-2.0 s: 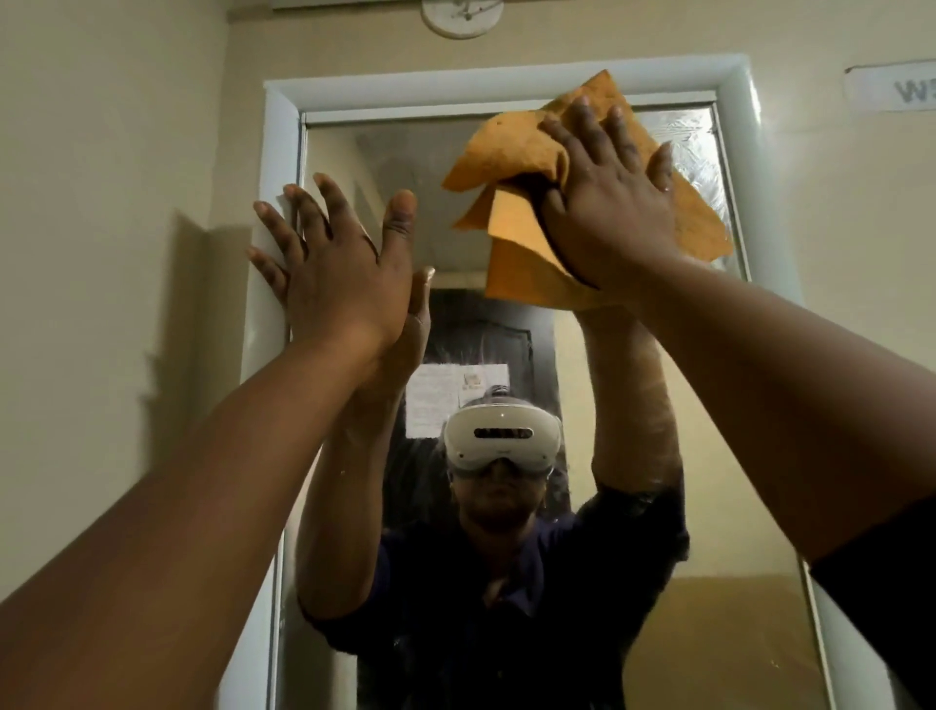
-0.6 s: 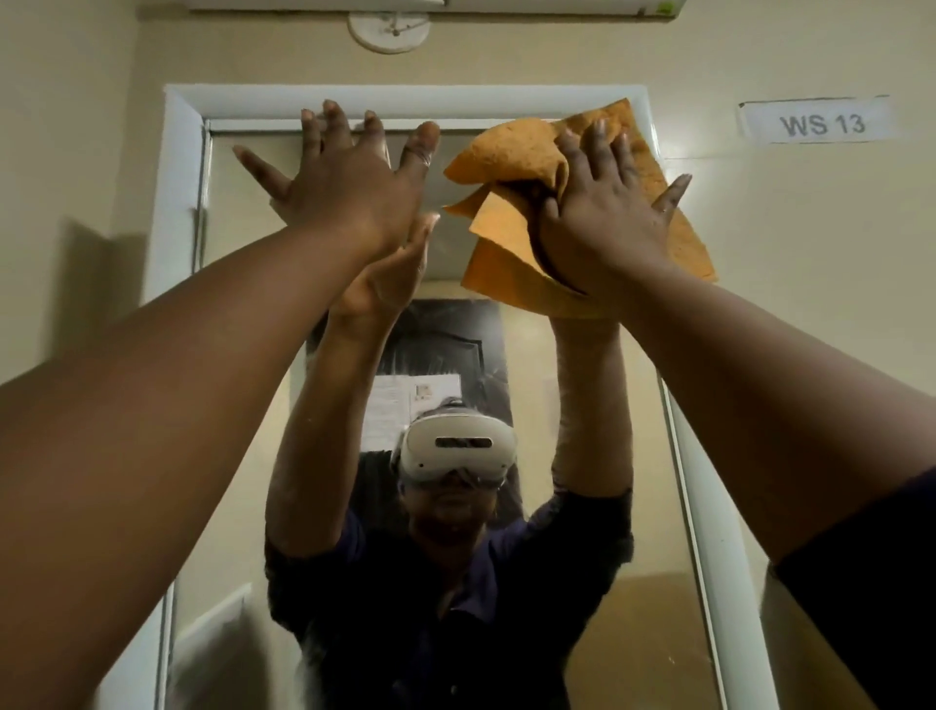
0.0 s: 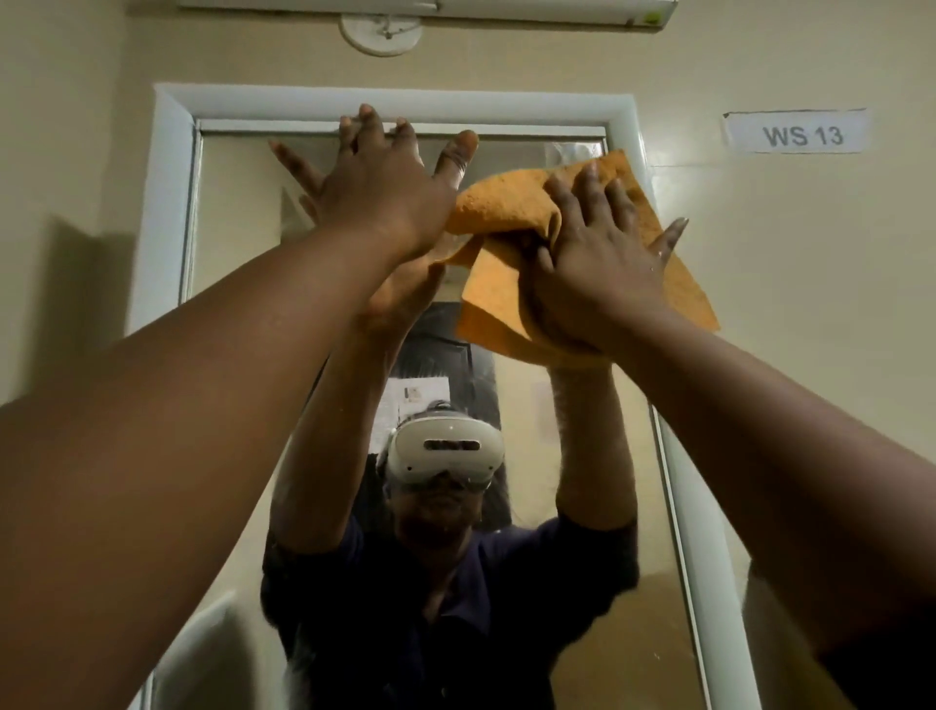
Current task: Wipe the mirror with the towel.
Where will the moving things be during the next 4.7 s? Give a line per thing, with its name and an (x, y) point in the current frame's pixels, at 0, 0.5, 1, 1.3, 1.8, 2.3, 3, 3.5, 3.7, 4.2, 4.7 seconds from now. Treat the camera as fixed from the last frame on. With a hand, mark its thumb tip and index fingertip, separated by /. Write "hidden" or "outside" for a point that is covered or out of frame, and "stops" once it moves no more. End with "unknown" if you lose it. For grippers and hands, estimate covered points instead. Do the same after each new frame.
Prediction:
orange towel: (579, 261) (585, 224) (609, 296) (606, 293) (582, 227) (579, 236) (604, 346) (549, 293) (573, 390) (573, 257) (603, 358)
left hand: (465, 147)/(402, 117) (480, 152)/(418, 118) (522, 160)/(457, 118) (544, 160)/(479, 117) (545, 154)/(486, 106) (538, 161)/(478, 121) (536, 147)/(470, 128) (533, 146)/(475, 128) (533, 149)/(474, 133) (533, 153)/(475, 126) (528, 155)/(470, 122)
right hand: (524, 227)/(556, 162) (541, 184)/(569, 130) (562, 281)/(587, 206) (558, 274)/(581, 202) (530, 205)/(555, 136) (530, 207)/(559, 144) (556, 318)/(584, 241) (498, 276)/(516, 199) (521, 384)/(542, 296) (525, 226)/(556, 159) (552, 346)/(576, 266)

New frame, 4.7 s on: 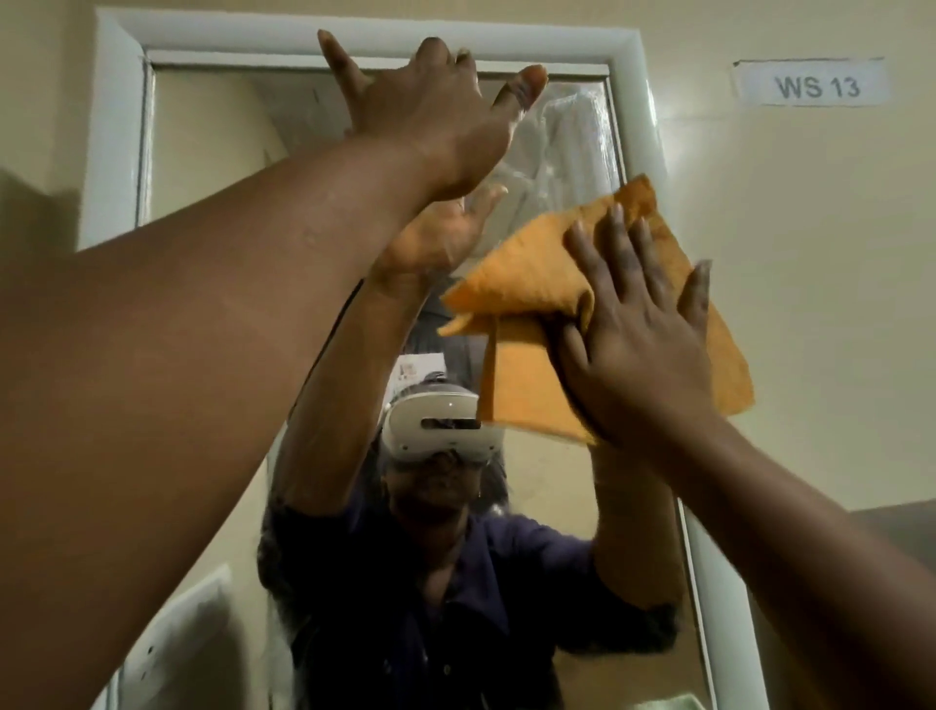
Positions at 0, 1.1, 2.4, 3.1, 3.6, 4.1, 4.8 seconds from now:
orange towel: (604, 318) (603, 258) (281, 193) (272, 415) (278, 544) (251, 638) outside
left hand: (523, 90)/(459, 57) (511, 83)/(458, 48) (156, 78)/(145, 33) (97, 243)/(93, 156) (97, 401)/(97, 311) (93, 541)/(95, 450) (122, 696)/(54, 618)
right hand: (550, 305)/(575, 218) (553, 231)/(593, 159) (166, 177)/(191, 81) (156, 422)/(188, 305) (134, 564)/(198, 429) (111, 675)/(165, 523) outside/(189, 689)

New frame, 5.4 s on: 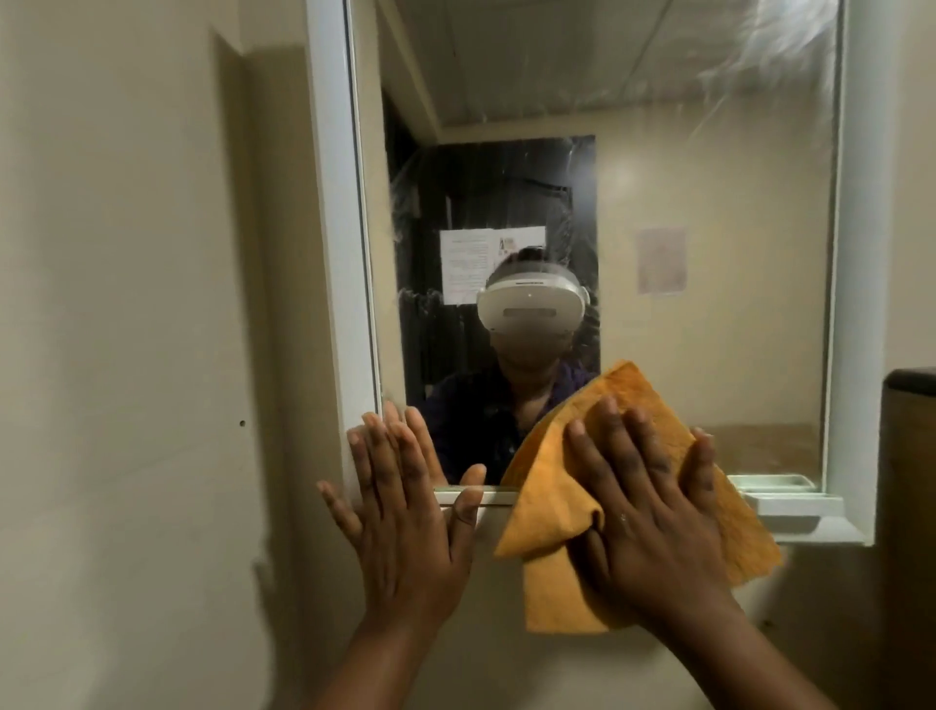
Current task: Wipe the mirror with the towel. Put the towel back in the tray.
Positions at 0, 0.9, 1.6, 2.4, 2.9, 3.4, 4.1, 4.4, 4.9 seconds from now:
orange towel: (632, 505) (663, 522) (672, 614) outside outside outside outside outside hidden
left hand: (464, 477)/(391, 415) (524, 502)/(468, 420) (644, 653)/(563, 544) unknown
right hand: (565, 495)/(574, 417) (622, 510)/(674, 423) (624, 613)/(679, 511) outside outside outside outside outside unknown

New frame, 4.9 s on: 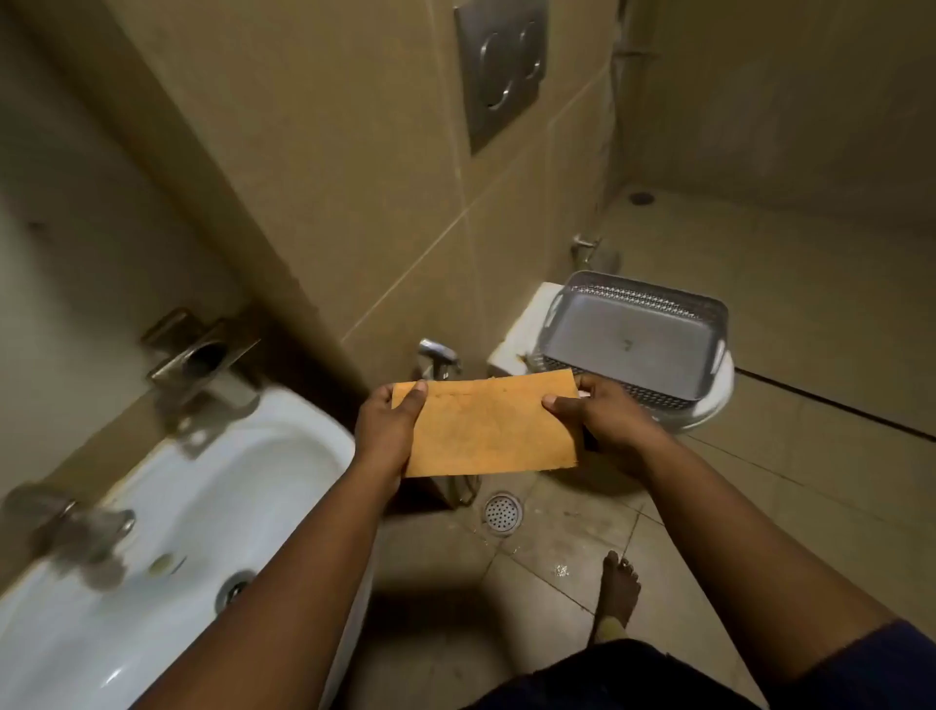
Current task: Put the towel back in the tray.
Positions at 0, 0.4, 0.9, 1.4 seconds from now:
orange towel: (487, 425) (629, 337) (629, 344) (628, 360)
left hand: (424, 375)/(422, 383) (593, 288)/(566, 303) (604, 327)/(589, 312) (597, 343)/(586, 325)
right hand: (545, 393)/(549, 385) (686, 313)/(677, 322) (667, 334)/(671, 345) (668, 360)/(681, 364)

